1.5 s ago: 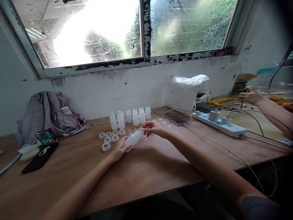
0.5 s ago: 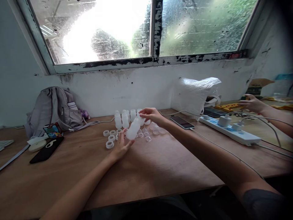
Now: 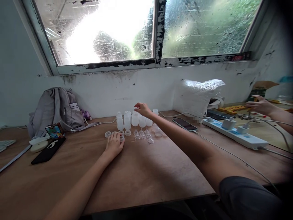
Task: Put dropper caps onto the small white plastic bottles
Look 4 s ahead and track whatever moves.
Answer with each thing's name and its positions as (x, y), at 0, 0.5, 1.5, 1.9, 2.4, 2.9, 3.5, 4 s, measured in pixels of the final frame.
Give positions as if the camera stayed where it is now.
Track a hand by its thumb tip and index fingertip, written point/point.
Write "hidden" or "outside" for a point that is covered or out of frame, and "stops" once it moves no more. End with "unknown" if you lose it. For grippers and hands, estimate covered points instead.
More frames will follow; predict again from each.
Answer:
white screw collar ring: hidden hidden (130, 144) (131, 141) (141, 145) (140, 147) (140, 143) (140, 144)
clear silicone dropper tip: (151, 141) (151, 141) (151, 140) (141, 147) (142, 148) (140, 147) (140, 144) (139, 145)
left hand: (123, 140)/(122, 136) (123, 141)/(121, 138) (133, 146)/(132, 139) (133, 144)/(131, 138) (142, 150)/(140, 142) (142, 153)/(140, 142) (139, 143)/(138, 142) (138, 148)/(139, 141)
right hand: (135, 110)/(135, 107) (133, 112)/(132, 111) (149, 141)/(151, 138) (141, 152)/(140, 147) (149, 145)/(142, 139) (142, 144)/(141, 145) (142, 143)/(140, 138) (143, 145)/(137, 140)

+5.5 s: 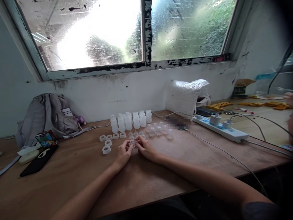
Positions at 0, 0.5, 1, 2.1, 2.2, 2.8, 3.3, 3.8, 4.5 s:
left hand: (133, 145)/(134, 143) (132, 145)/(133, 148) (133, 146)/(133, 147) (134, 145)/(131, 149) (133, 145)/(131, 149) (134, 147)/(132, 150) (133, 149)/(133, 147) (132, 146)/(133, 146) (129, 148)/(131, 144)
right hand: (137, 144)/(135, 143) (135, 144)/(136, 146) (135, 144)/(134, 144) (134, 145)/(135, 147) (134, 146)/(134, 147) (133, 148)/(134, 147) (135, 149)/(135, 145) (135, 146)/(134, 144) (136, 144)/(134, 136)

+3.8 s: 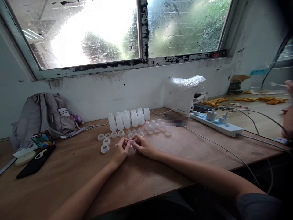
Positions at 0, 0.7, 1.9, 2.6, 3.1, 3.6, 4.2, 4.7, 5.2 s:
white plastic bottle: (135, 119) (135, 119) (135, 119) (135, 119) (134, 119) (134, 117) (131, 141) (127, 146) (127, 147)
white screw collar ring: (130, 144) (129, 144) (126, 145) (125, 145) (125, 144) (124, 143) (122, 137) (125, 137) (125, 138)
clear silicone dropper tip: (130, 144) (131, 144) (130, 144) (127, 145) hidden hidden (123, 135) (124, 135) (125, 135)
left hand: (131, 143)/(131, 143) (127, 145)/(129, 141) (130, 149)/(130, 143) (123, 149)/(128, 144) (125, 147)/(127, 144) (124, 145)/(126, 143) (123, 137)/(120, 134) (123, 138)/(122, 132) (127, 141)/(125, 131)
right hand: (133, 143)/(133, 142) (134, 141)/(132, 133) (134, 144)/(132, 145) (135, 142)/(136, 143) (137, 118)/(134, 111) (137, 113)/(136, 112) (131, 141)/(132, 126) (125, 151)/(123, 139) (126, 151)/(122, 137)

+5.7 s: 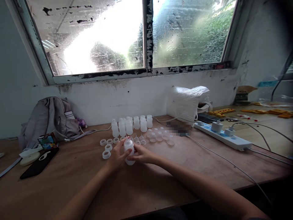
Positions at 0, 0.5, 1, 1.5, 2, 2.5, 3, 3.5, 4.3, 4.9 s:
white plastic bottle: (130, 155) (132, 155) (129, 155) (128, 156) (127, 156) (126, 156) (128, 155) (130, 157) (131, 151) (134, 158)
white screw collar ring: (129, 145) (132, 143) (135, 143) (136, 143) (137, 144) (137, 144) (137, 146) (138, 148) (137, 144) (138, 147)
clear silicone dropper tip: (129, 142) (132, 140) (137, 139) (139, 139) (140, 141) (140, 141) (139, 143) (140, 145) (139, 141) (140, 145)
left hand: (130, 150)/(129, 138) (137, 159)/(134, 147) (129, 152)/(135, 151) (126, 147)/(137, 151) (125, 147)/(136, 152) (125, 147)/(135, 153) (130, 152)/(134, 152) (132, 153)/(135, 155) (134, 157)/(134, 148) (139, 164)/(136, 152)
right hand: (129, 160)/(125, 144) (133, 147)/(129, 138) (137, 140)/(133, 137) (139, 141)/(133, 136) (142, 149)/(135, 138) (142, 150)/(136, 138) (141, 144)/(137, 145) (140, 139)/(144, 147) (138, 142)/(135, 137) (133, 150)/(133, 148)

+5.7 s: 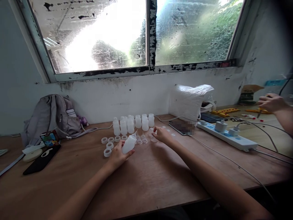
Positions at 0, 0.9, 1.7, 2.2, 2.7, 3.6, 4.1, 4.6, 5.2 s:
white plastic bottle: (129, 145) (127, 144) (126, 147) (124, 150) (124, 150) (138, 124) stops
white screw collar ring: (133, 138) (134, 140) (134, 142) (133, 147) (133, 146) hidden hidden hidden hidden
clear silicone dropper tip: (136, 134) (137, 137) (138, 140) (137, 145) (137, 145) hidden hidden hidden hidden
clear plastic cover cap: (154, 136) (141, 134) (139, 140) (138, 145) (138, 145) hidden hidden hidden hidden
white screw collar ring: (108, 152) (108, 152) (108, 152) (108, 152) (108, 152) (108, 152) (108, 152) (108, 153) (127, 151)
left hand: (133, 151)/(127, 144) (129, 147)/(127, 142) (128, 146)/(125, 142) (118, 142)/(120, 146) (119, 144)/(119, 148) (118, 144)/(118, 142) (110, 142)/(108, 143) (110, 145)/(108, 146) (130, 154)/(130, 151)
right hand: (153, 133)/(154, 133) (146, 135)/(142, 129) (143, 139)/(139, 137) (142, 147)/(140, 143) (141, 149)/(139, 143) (139, 116)/(138, 113) (136, 117)/(136, 114) (137, 119)/(136, 115) (145, 139)/(147, 138)

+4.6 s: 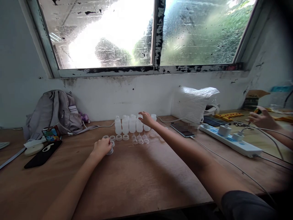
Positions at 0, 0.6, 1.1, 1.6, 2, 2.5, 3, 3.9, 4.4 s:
white screw collar ring: (109, 151) (129, 150) (130, 143) (135, 150) (135, 153) (136, 154) (136, 148) stops
clear silicone dropper tip: (146, 141) (146, 141) (135, 155) (136, 152) (135, 154) (135, 155) (134, 150) stops
left hand: (112, 143)/(109, 144) (132, 153)/(132, 150) (129, 147)/(130, 145) (136, 154)/(135, 149) (136, 158)/(136, 150) (135, 151)/(135, 151) (133, 146)/(133, 145) (134, 153)/(135, 149) (133, 154)/(135, 148)
right hand: (139, 118)/(138, 114) (146, 139)/(149, 138) (137, 158)/(134, 153) (143, 153)/(135, 144) (143, 153)/(135, 148) (141, 155)/(134, 150) (137, 148)/(136, 148) (138, 153)/(135, 149) (138, 153)/(134, 147)

